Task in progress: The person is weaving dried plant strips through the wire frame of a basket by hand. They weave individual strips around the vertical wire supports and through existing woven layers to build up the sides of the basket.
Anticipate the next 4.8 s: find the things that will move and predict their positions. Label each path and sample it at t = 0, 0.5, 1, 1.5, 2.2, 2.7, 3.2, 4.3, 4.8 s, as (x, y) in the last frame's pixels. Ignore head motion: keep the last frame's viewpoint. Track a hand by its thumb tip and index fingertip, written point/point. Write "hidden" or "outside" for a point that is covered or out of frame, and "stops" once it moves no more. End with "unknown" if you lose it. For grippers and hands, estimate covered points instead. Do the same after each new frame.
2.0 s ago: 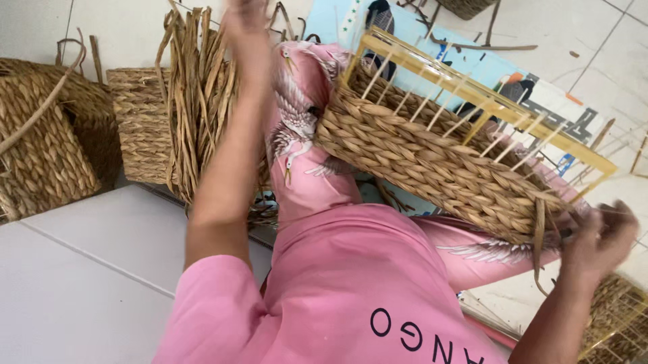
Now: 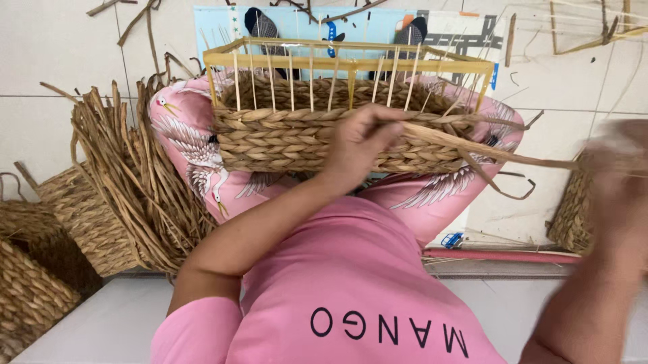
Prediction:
partly woven wire-frame basket: (342, 119) (341, 115) (332, 111) (331, 112) (330, 109) (326, 112) (327, 111) (334, 108) (336, 102)
long dried plant strip: (506, 156) (472, 148) (471, 160) (454, 144) (462, 123) (479, 132) (481, 134) (486, 132) (489, 115)
left hand: (401, 125)/(406, 119) (463, 129)/(463, 123) (450, 120)/(450, 117) (450, 108)/(457, 92) (459, 103)/(459, 98) (446, 107)/(451, 106) (458, 110)/(455, 110) (485, 102)/(496, 91) (471, 115)/(466, 106)
right hand: (530, 161)/(562, 136) (485, 144)/(487, 137) (472, 121)/(474, 107) (457, 149)/(470, 134) (469, 122)/(472, 119) (479, 87)/(475, 77) (485, 96)/(488, 92) (483, 119)/(484, 109) (508, 103)/(523, 102)

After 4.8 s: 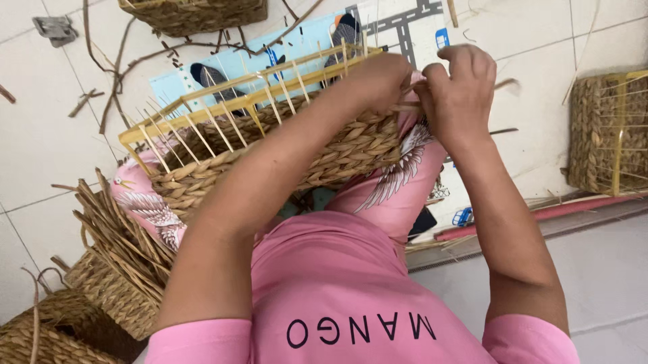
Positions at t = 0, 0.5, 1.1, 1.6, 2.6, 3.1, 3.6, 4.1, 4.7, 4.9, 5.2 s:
partly woven wire-frame basket: (271, 140) (277, 125) (303, 151) (299, 147) (293, 152) (295, 152) (298, 151) (298, 151) (299, 152) (296, 152) (300, 149)
long dried plant strip: (413, 107) (425, 86) (349, 143) (318, 150) (340, 151) (343, 176) (370, 181) (350, 185) (361, 207) (312, 194) (304, 190)
left hand: (401, 110)/(395, 102) (359, 80)/(358, 76) (238, 180)/(241, 165) (240, 183)/(234, 175) (253, 174)/(248, 172) (252, 166)/(251, 164) (263, 174)/(260, 169) (252, 189)/(248, 181) (261, 170)/(257, 166) (262, 169)/(259, 167) (264, 168)/(259, 170)
right hand: (422, 93)/(432, 89) (382, 122)/(382, 99) (350, 123)/(371, 86) (253, 160)/(247, 145) (278, 169)/(273, 154) (262, 218)/(246, 220) (273, 167)/(275, 161) (259, 175)/(268, 167) (278, 185)/(274, 186) (284, 168)/(278, 155) (295, 172)/(294, 163)

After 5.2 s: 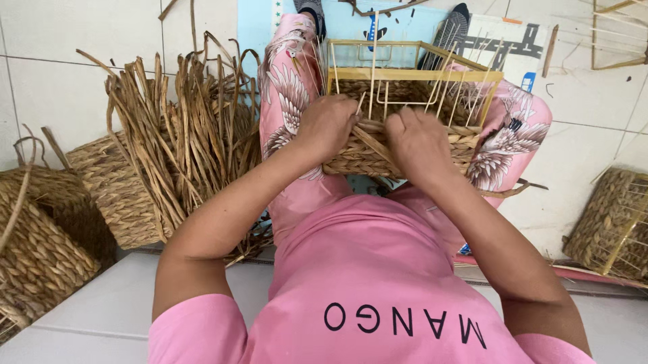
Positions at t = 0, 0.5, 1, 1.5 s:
long dried plant strip: (387, 155) (460, 153) (442, 107) (442, 97)
left hand: (356, 117)/(350, 118) (360, 119)/(366, 111) (363, 124)/(362, 112) (356, 134)/(358, 124)
right hand: (388, 133)/(392, 125) (391, 138)/(396, 131) (375, 116)/(370, 109) (362, 117)/(364, 105)

